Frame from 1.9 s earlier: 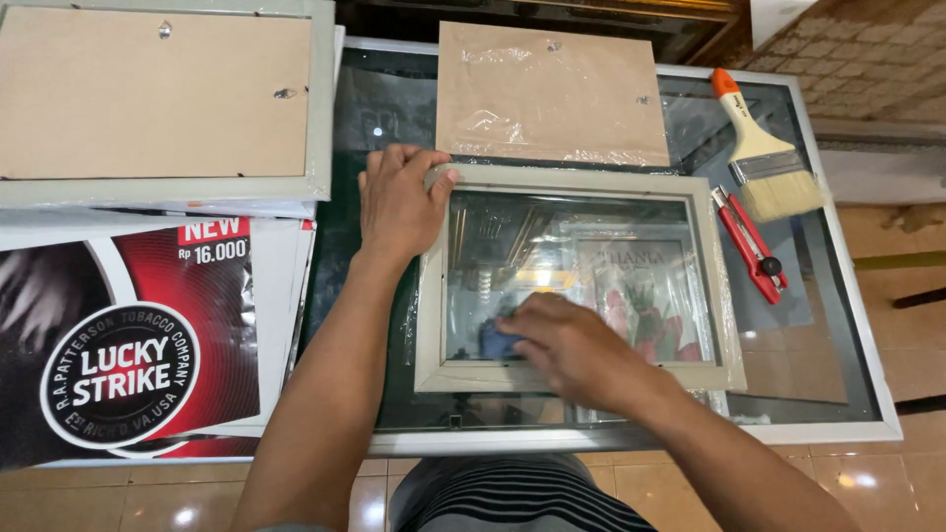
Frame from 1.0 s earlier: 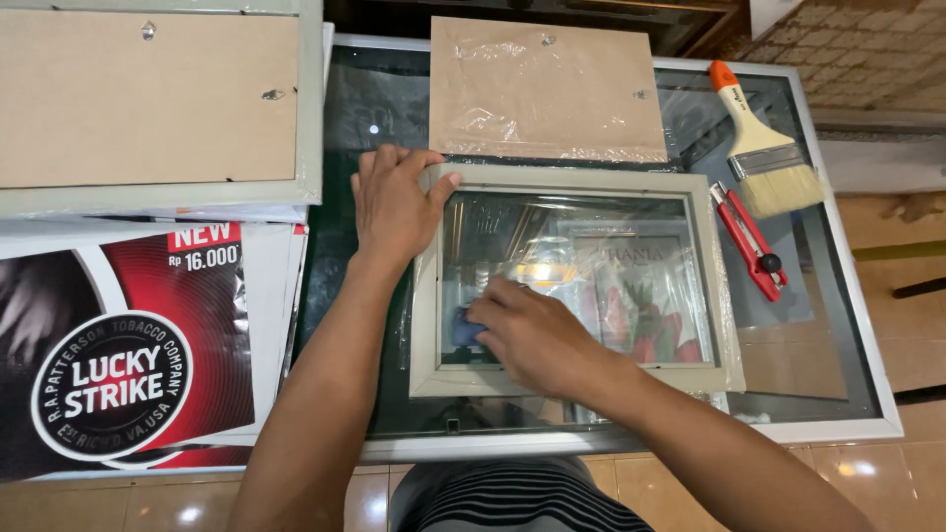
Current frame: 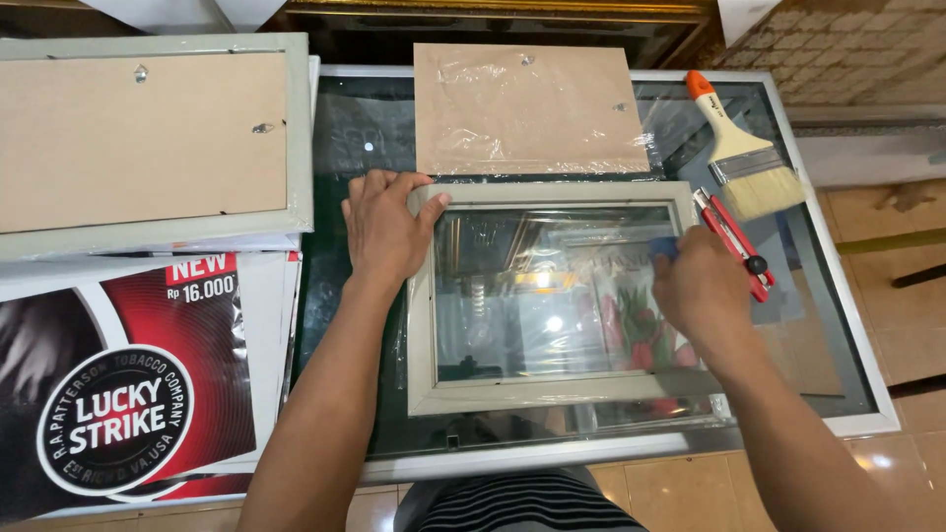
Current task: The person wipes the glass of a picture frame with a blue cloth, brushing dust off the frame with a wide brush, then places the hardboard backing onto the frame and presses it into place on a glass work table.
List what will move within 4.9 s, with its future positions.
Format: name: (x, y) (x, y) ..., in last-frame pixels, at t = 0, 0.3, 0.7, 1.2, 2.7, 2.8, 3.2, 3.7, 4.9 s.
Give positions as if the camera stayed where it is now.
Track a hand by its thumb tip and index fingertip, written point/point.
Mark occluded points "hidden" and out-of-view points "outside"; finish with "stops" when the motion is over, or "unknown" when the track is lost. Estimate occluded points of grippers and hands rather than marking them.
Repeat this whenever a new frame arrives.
blue cloth: (665, 250) (447, 266) (626, 216) (448, 275) (459, 271) (469, 325) (586, 252) (577, 264) (677, 352)
right hand: (661, 268)/(681, 259) (470, 280)/(476, 261) (625, 230)/(642, 221) (459, 284)/(461, 275) (473, 285)/(469, 275) (485, 332)/(486, 323) (591, 263)/(598, 256) (581, 282)/(587, 275) (693, 362)/(680, 345)

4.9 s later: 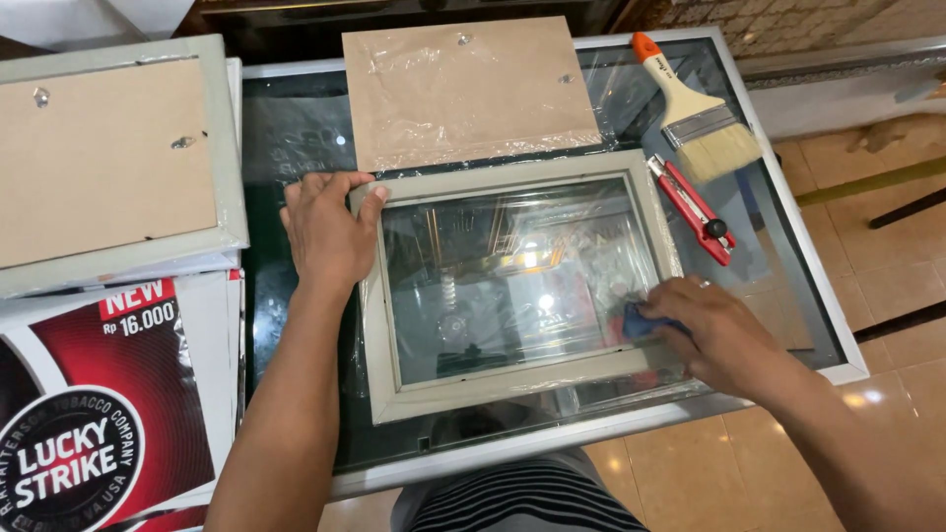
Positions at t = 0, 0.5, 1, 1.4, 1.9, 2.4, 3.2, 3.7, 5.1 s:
blue cloth: (641, 322) (398, 358) (522, 287) (537, 261) (406, 276) (495, 225) (522, 319) (391, 233) (563, 256)
right hand: (659, 331)/(643, 315) (416, 350)/(411, 354) (537, 292)/(532, 289) (555, 266)/(544, 265) (428, 273)/(411, 272) (508, 241)/(502, 229) (541, 337)/(533, 324) (397, 248)/(402, 228) (576, 270)/(570, 260)

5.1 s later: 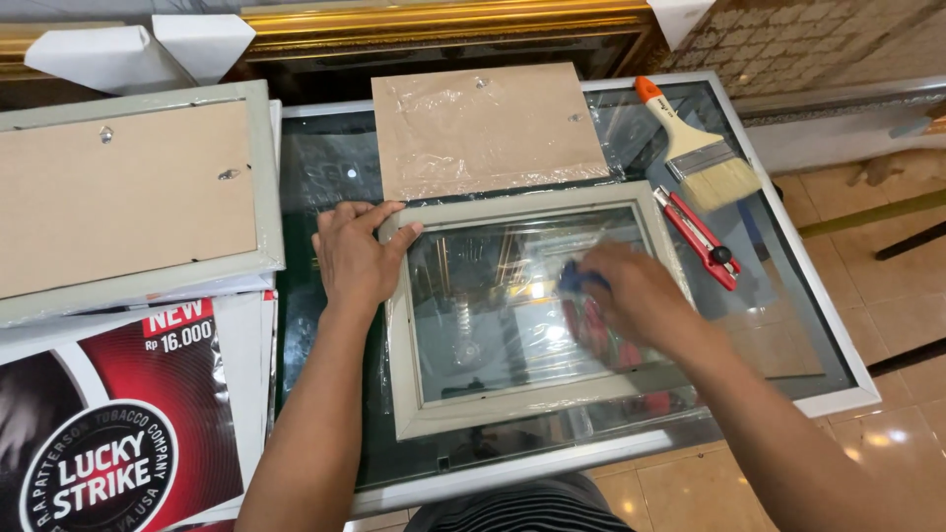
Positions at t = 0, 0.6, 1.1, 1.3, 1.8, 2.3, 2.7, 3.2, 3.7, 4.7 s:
blue cloth: (576, 279) (527, 256) (505, 232) (504, 337) (480, 282) (450, 260) (420, 269) (619, 218) (419, 298) (641, 340)
left hand: (413, 228)/(399, 210) (412, 227)/(399, 208) (416, 231)/(401, 212) (416, 230)/(398, 212) (413, 231)/(397, 212) (414, 227)/(397, 208) (397, 214)/(402, 213) (401, 221)/(398, 211) stops
right hand: (589, 293)/(583, 283) (544, 264)/(533, 249) (516, 239)/(512, 224) (523, 356)/(513, 346) (495, 294)/(485, 284) (465, 266)/(459, 257) (433, 274)/(426, 266) (629, 228)/(628, 212) (439, 316)/(435, 298) (664, 341)/(642, 331)

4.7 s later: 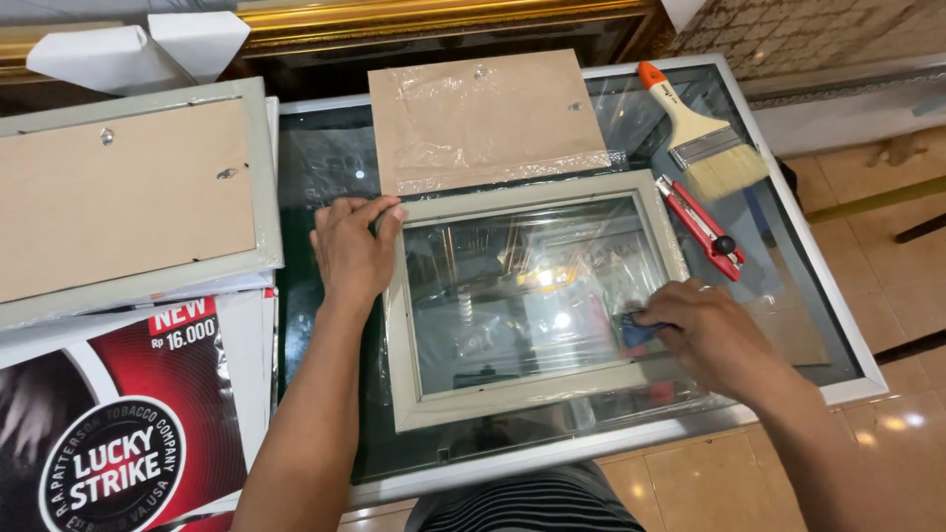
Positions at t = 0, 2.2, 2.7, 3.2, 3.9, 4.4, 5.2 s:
blue cloth: (639, 330) hidden (630, 215) (659, 326) (566, 200) (520, 209) (427, 233)
left hand: (398, 212)/(395, 200) (640, 288)/(660, 287) (593, 223)/(617, 214) (645, 341)/(646, 334) (551, 204)/(552, 200) (512, 218)/(504, 210) (427, 245)/(411, 239)

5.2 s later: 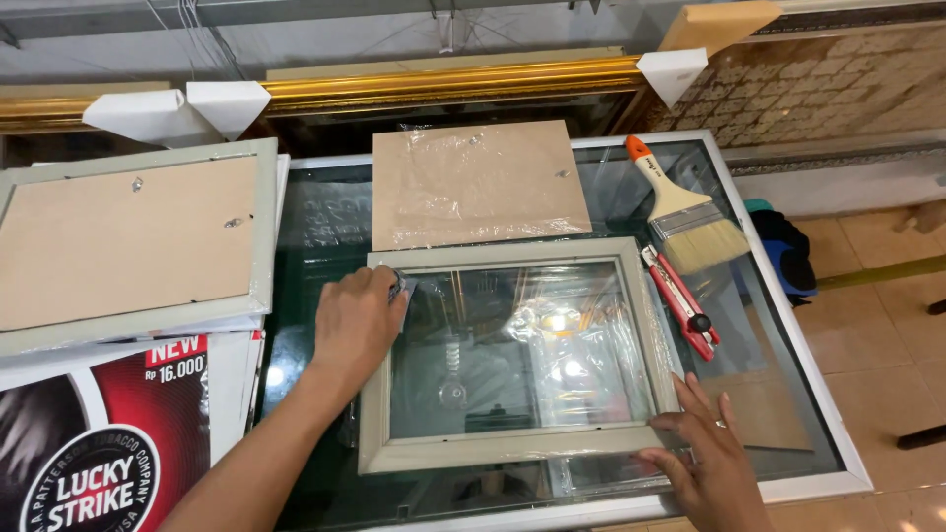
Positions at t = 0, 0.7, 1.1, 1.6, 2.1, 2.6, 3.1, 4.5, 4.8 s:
blue cloth: (401, 285) (535, 355) (640, 410) (626, 308) (375, 341) (694, 361) (718, 389) stops
wide brush with orange-tipped handle: (681, 205) (681, 205) (681, 205) (681, 205) (681, 205) (681, 205) (673, 207) (434, 348) (548, 359)
left hand: (401, 296)/(386, 290) (592, 279)/(597, 284) (621, 410)/(632, 411) (376, 284)/(361, 252) (374, 284)/(364, 257) (378, 293)/(351, 252) (374, 297)/(357, 262) (382, 292)/(371, 257) (378, 294)/(368, 257)
right hand: (647, 454)/(654, 430) (647, 456)/(657, 435) (650, 452)/(661, 432) (631, 326)/(647, 302) (402, 350)/(399, 352) (713, 391)/(704, 359) (641, 233)/(688, 182) (404, 413)/(423, 358) (513, 437)/(535, 413)

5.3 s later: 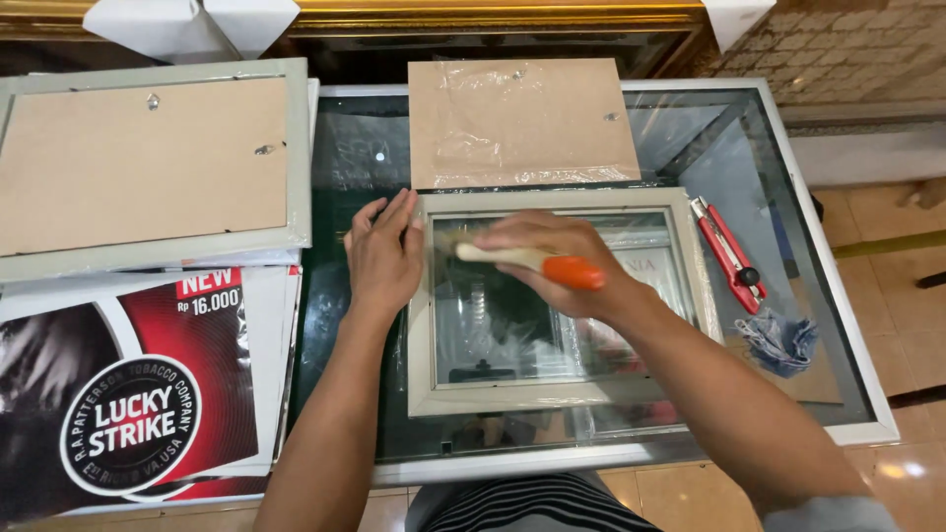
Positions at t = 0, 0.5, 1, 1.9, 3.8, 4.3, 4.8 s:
wide brush with orange-tipped handle: (485, 253) (524, 231) (617, 349) (640, 328) (803, 130) (768, 195) (851, 212)
Lucky Strike poster sheet: (123, 392) (123, 392) (123, 392) (123, 392) (128, 392) (172, 383) (253, 368)
left hand: (416, 225)/(413, 194) (425, 229)/(412, 193) (423, 226)/(412, 191) (427, 224)/(412, 190) (35, 330)/(51, 337) unknown
right hand: (499, 264)/(480, 249) (534, 250)/(515, 228) (617, 369)/(583, 361) (619, 319)/(615, 284) (820, 104)/(821, 92) (769, 170)/(779, 147) (699, 318)/(670, 216)

